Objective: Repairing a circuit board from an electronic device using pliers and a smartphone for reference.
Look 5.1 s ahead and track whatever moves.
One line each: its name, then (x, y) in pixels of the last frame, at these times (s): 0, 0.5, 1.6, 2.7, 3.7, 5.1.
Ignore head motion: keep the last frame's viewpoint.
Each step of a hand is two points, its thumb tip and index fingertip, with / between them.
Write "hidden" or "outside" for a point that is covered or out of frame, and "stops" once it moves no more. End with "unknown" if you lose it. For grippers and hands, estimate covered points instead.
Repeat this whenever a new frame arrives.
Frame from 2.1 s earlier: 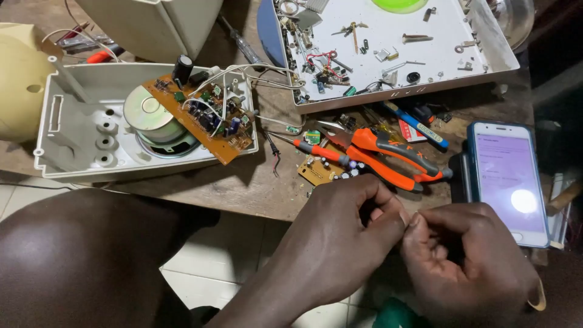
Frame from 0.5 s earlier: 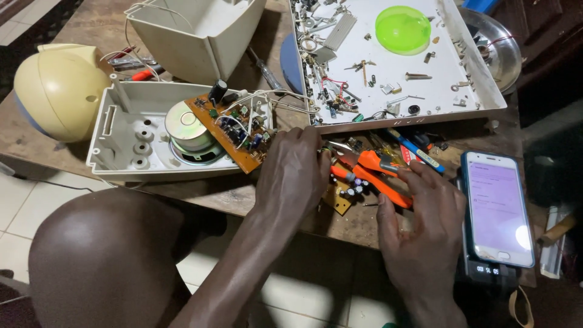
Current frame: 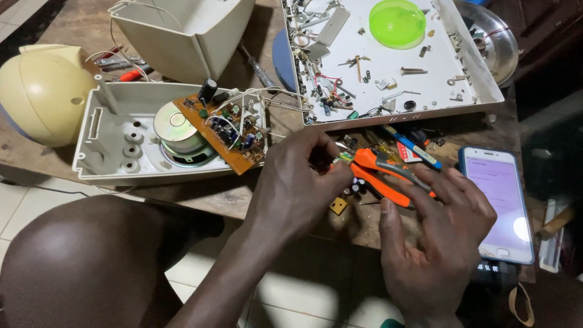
small green circuit board piece with red part: (344, 159) (399, 196) (399, 197) (352, 148) (355, 155) (351, 167)
left hand: (341, 166)/(331, 165) (395, 209)/(394, 196) (396, 209)/(400, 186) (354, 161)/(353, 142) (352, 171)/(349, 145) (327, 153)/(359, 161)
right hand: (391, 199)/(402, 178) (405, 209)/(411, 195) (406, 215)/(418, 196) (520, 220)/(553, 160) (531, 259)/(532, 170) (532, 261)/(524, 175)

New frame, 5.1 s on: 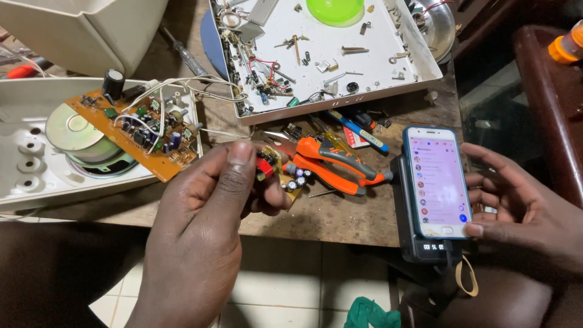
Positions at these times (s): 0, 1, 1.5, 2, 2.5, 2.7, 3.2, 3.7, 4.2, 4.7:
small green circuit board piece with red part: (268, 162) (271, 171) (278, 159) (296, 166) (289, 167) (284, 165) (294, 168) (298, 172) (305, 181) (304, 184)
left hand: (243, 149)/(288, 152) (249, 149)/(275, 191) (263, 156)/(276, 157) (302, 181)/(295, 154) (293, 179)/(300, 149) (284, 170)/(297, 144) (287, 177)/(308, 146) (290, 178)/(310, 153) (316, 193)/(316, 173) (314, 195)/(316, 174)
right hand: (473, 231)/(463, 148) (451, 190)/(446, 145) (481, 150)/(483, 130) (463, 134)/(463, 147) (475, 152)/(487, 130) (485, 150)/(492, 136) (467, 185)/(465, 139) (465, 186)/(461, 142) (466, 174)/(468, 141) (467, 172)/(470, 140)

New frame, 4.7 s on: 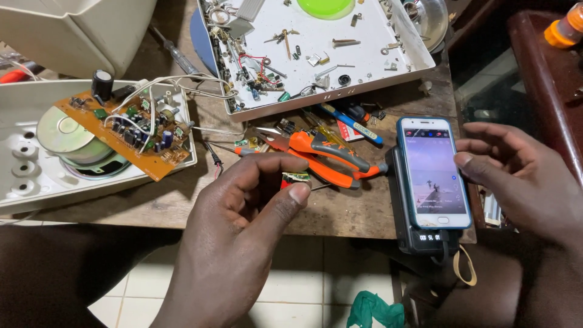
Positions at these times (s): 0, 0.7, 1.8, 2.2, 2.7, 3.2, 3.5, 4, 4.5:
small green circuit board piece with red part: (295, 179) (295, 182) (305, 184) (304, 174) (306, 177) (310, 176) (300, 174) (303, 170) (252, 140)
left hand: (305, 190)/(307, 168) (300, 192)/(312, 172) (312, 198)/(312, 177) (300, 183)/(314, 179) (298, 176)/(310, 210) (300, 179)/(314, 196) (306, 184)/(312, 163) (306, 186)/(308, 159) (255, 145)/(263, 131)
right hand: (462, 162)/(465, 129) (461, 158)/(467, 131) (534, 120)/(542, 105) (565, 117)/(552, 109) (557, 121)/(546, 111) (565, 117)/(545, 112) (363, 161)/(371, 139) (313, 161)/(315, 143) (313, 164)/(323, 161)

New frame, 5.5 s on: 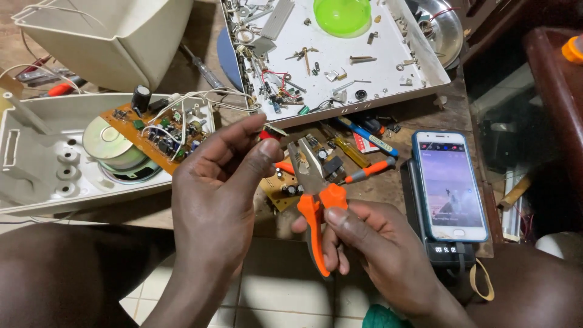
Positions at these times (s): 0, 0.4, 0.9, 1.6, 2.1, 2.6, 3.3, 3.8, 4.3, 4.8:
orange and grey pliers: (322, 202) (329, 206) (326, 214) (319, 215) (321, 228) (338, 243) (387, 173) (391, 176) (391, 174) (365, 187)
small green circuit board piece with red part: (272, 131) (284, 138) (288, 148) (280, 147) (275, 164) (283, 182) (311, 183) (351, 194) (346, 201) (307, 162)
left hand: (275, 146)/(265, 117) (284, 146)/(283, 123) (278, 150)/(296, 133) (272, 146)/(289, 134) (268, 157)/(287, 153) (275, 160)/(300, 186) (303, 164)/(309, 189) (347, 212)/(346, 175) (333, 193)/(353, 192) (293, 163)/(307, 151)
right hand: (333, 213)/(328, 260) (338, 215)/(337, 262) (336, 218)/(302, 247) (329, 215)/(299, 235) (326, 231)/(319, 260) (355, 240)/(378, 269) (353, 208)/(352, 183) (365, 203)/(364, 188) (359, 203)/(364, 188) (377, 193)/(339, 191)

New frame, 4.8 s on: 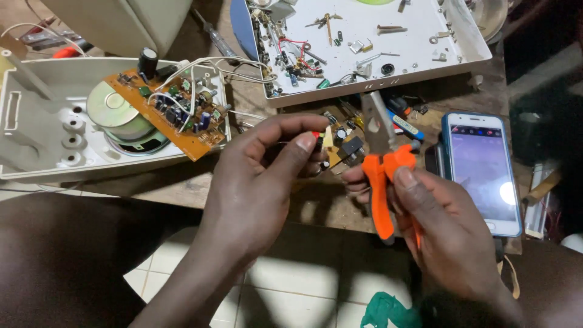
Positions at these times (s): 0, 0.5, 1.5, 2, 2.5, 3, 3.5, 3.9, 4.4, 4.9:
orange and grey pliers: (390, 169) (360, 183) (355, 199) (370, 210) (358, 180) (366, 182) (373, 179) (368, 178) (366, 184) (370, 190)
small green circuit board piece with red part: (324, 138) (314, 125) (308, 132) (315, 139) (311, 119) (316, 119) (318, 121) (319, 124) (317, 130) (319, 126)
left hand: (309, 139)/(325, 126) (303, 125)/(311, 112) (293, 137)/(301, 121) (301, 141)/(313, 122) (307, 123)/(307, 112) (318, 130)/(310, 110) (330, 131)/(315, 115) (330, 135)/(315, 122) (319, 133)/(311, 134) (310, 135)/(305, 118)
right hand: (402, 176)/(357, 173) (355, 197)/(339, 196) (368, 207)/(339, 230) (398, 209)/(363, 256) (371, 196)/(333, 181) (364, 198)/(338, 182) (365, 198)/(356, 170) (359, 194)/(361, 167) (358, 195)/(361, 179) (351, 202)/(344, 205)

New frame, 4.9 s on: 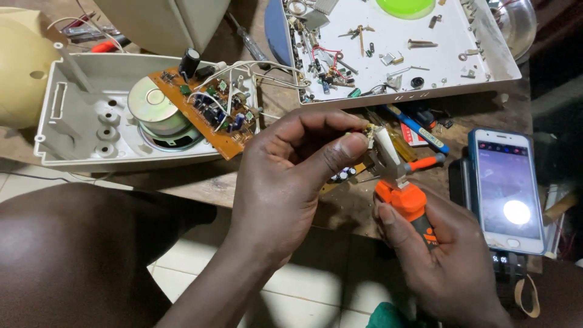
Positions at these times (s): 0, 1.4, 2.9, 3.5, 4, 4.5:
orange and grey pliers: (406, 200) (402, 188) (390, 192) (397, 188) (395, 189) (391, 197)
small green circuit board piece with red part: (370, 135) (357, 130) (346, 132) (354, 137) stops
left hand: (360, 143)/(356, 126) (348, 142)/(365, 118) (336, 124)/(346, 112) (336, 144)/(375, 119) (346, 140)/(369, 122) (332, 143)/(363, 130)
right hand: (386, 211)/(377, 213) (394, 205)/(392, 183) (376, 205)/(372, 199) (387, 203)/(386, 180) (386, 205)/(391, 190) (383, 207)/(379, 193)

